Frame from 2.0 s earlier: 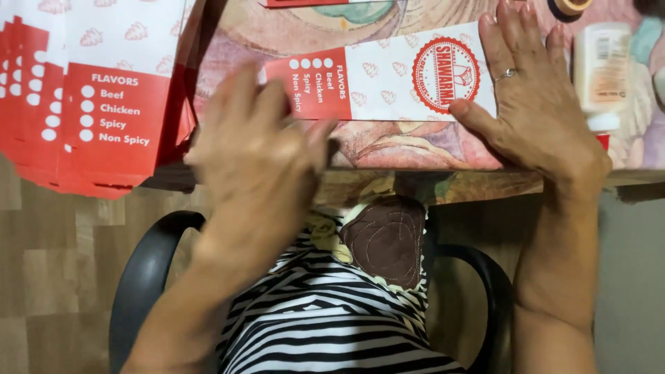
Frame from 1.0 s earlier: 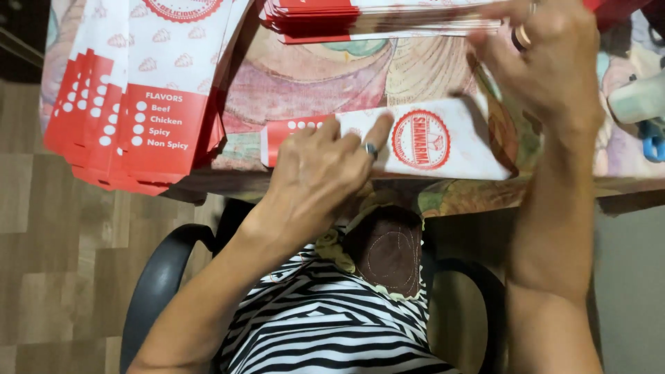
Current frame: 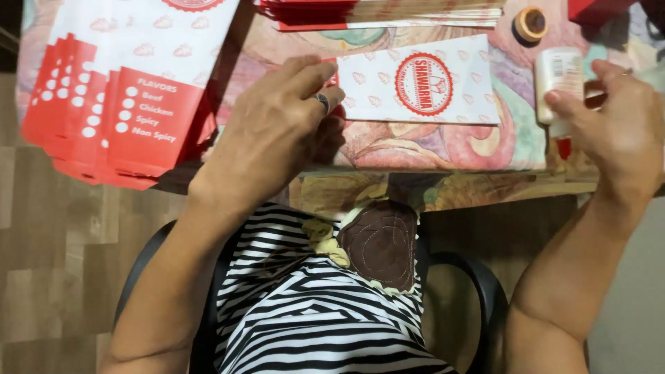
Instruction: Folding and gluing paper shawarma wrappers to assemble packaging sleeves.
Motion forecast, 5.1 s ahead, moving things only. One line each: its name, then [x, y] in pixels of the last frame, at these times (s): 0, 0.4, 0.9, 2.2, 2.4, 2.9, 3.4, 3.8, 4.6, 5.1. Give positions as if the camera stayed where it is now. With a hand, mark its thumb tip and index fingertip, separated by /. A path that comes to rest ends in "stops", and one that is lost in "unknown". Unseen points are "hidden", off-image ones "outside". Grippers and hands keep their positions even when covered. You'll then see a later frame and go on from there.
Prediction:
red and white shawarma wrapper: [390, 85] [387, 87] [384, 85] [364, 62] [365, 69] [384, 86] [379, 81] [375, 80] [383, 84] [279, 85]
white glue bottle with red nozzle: [560, 89] [612, 93] [495, 95] [383, 93] [358, 75] [570, 85] [554, 76] stops
left hand: [330, 112]/[327, 95] [327, 100]/[311, 98] [322, 66]/[310, 70] [316, 49]/[300, 72] [320, 57]/[311, 74] [339, 115]/[334, 110] [343, 116]/[332, 108] [309, 144]/[295, 101] [400, 139]/[300, 50] [244, 56]/[224, 65]
right hand: [551, 94]/[601, 60] [654, 94]/[599, 89] [499, 103]/[525, 91] [384, 101]/[410, 86] [376, 87]/[395, 70] [585, 65]/[606, 60] [400, 83]/[393, 48] [429, 108]/[449, 40] [436, 120]/[455, 36] [452, 43]/[447, 13]

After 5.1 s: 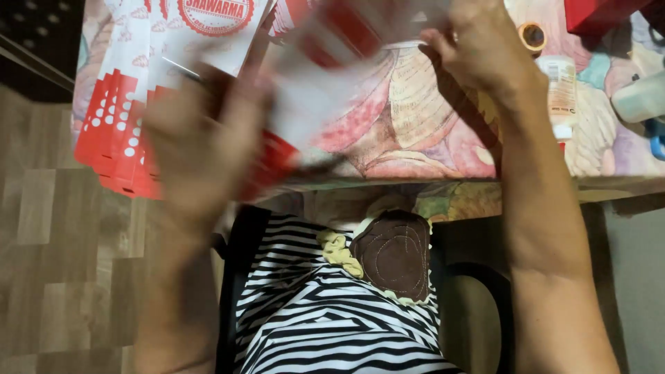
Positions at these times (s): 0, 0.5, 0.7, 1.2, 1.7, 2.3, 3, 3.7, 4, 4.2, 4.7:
red and white shawarma wrapper: [291, 109] [204, 79] [191, 88] stops
red and white shawarma wrapper: [390, 16] [386, 101] [386, 102] [384, 100] [391, 104] [392, 100] [396, 60] [384, 105] [380, 105] stops
white glue bottle with red nozzle: [559, 93] [559, 93] [556, 94] [600, 93] [526, 99] [555, 97] [351, 108] [554, 91] [546, 89] stops
left hand: [260, 86]/[243, 95] [185, 63]/[157, 50] [319, 136]/[320, 115] [340, 124]/[330, 125] [333, 92]/[323, 95] [332, 88]/[323, 96] [331, 78]/[322, 97] [345, 138]/[340, 138] [368, 162]/[351, 128] [356, 158]/[350, 126] [376, 114]/[376, 94]
right hand: [451, 63]/[445, 37] [484, 99]/[483, 93] [543, 100]/[581, 66] [621, 92]/[643, 67] [526, 93]/[563, 91] [564, 94]/[612, 91] [360, 109]/[388, 93] [566, 72]/[584, 60] [385, 125]/[379, 83] [375, 121]/[364, 75] [432, 114]/[436, 63]

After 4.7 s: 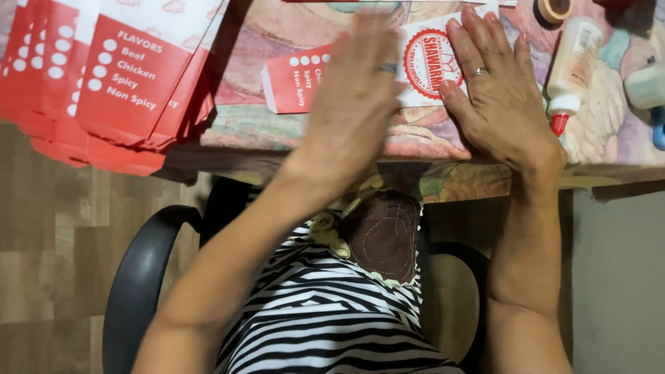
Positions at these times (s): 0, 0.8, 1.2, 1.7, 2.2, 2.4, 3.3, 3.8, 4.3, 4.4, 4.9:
red and white shawarma wrapper: [382, 71] [387, 69] [378, 125] [151, 18] [150, 27] stops
red and white shawarma wrapper: hidden hidden hidden outside [395, 69] [396, 66] [407, 63] [404, 62] [389, 37] [390, 41] [387, 72]
white glue bottle with red nozzle: [574, 64] [574, 64] [574, 64] [574, 64] [570, 68] [602, 62] [582, 83] [569, 79] [398, 72] [372, 70] [610, 52]
left hand: [381, 82]/[383, 58] [393, 168]/[384, 88] [341, 135]/[347, 144] outside [349, 106]/[341, 95] [346, 95]/[335, 95] [338, 35]/[325, 48] [340, 25]/[318, 52] [341, 24]/[310, 40] [340, 25]/[316, 41] [369, 74]/[350, 76]
right hand: [441, 86]/[451, 26] [461, 66]/[454, 18] outside [453, 4]/[446, 5] [564, 65]/[602, 51] [580, 68]/[608, 52] [576, 90]/[633, 62] [565, 87]/[638, 64] [390, 85]/[431, 62] [367, 83]/[401, 60] [631, 38]/[647, 40]

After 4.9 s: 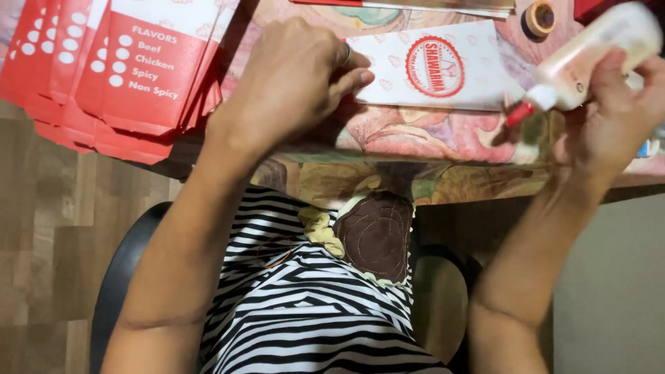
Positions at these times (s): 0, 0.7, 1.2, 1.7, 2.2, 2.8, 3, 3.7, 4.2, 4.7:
red and white shawarma wrapper: [390, 68] [391, 58] [386, 66] [388, 67] [374, 117] outside outside stops
white glue bottle with red nozzle: [590, 60] [560, 76] [560, 76] [560, 76] [560, 76] [560, 76] [559, 69] [587, 94] [546, 103] [566, 106]
left hand: [370, 72]/[351, 74] [370, 86]/[353, 68] [300, 104]/[291, 41] [422, 159]/[397, 49] [367, 130]/[365, 142] outside [221, 22]/outside [337, 58]/[331, 58] [343, 51]/[329, 53] [344, 48]/[329, 53]
right hand: [608, 49]/[623, 52] [386, 74]/[388, 19] [428, 89]/[453, 21] [467, 74]/[489, 8] outside [417, 112]/[423, 81] [543, 69]/[560, 67] [571, 101]/[605, 81] [545, 108]/[575, 94] [563, 110]/[600, 94]

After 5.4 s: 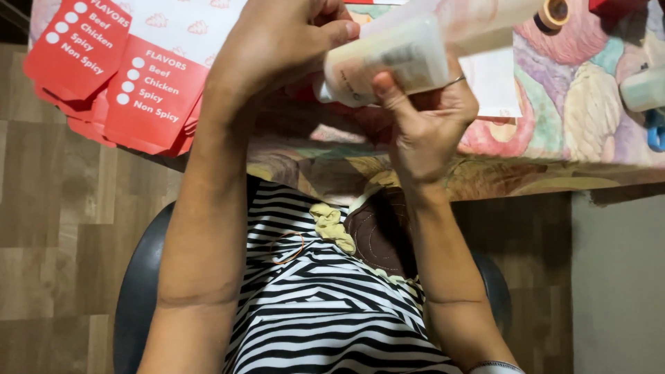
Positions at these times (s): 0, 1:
red and white shawarma wrapper: [426, 31] [404, 63]
white glue bottle with red nozzle: [382, 62] [570, 53]
left hand: [352, 30]/[340, 47] [363, 94]/[354, 86]
right hand: [389, 74]/[406, 56] [465, 109]/[470, 98]

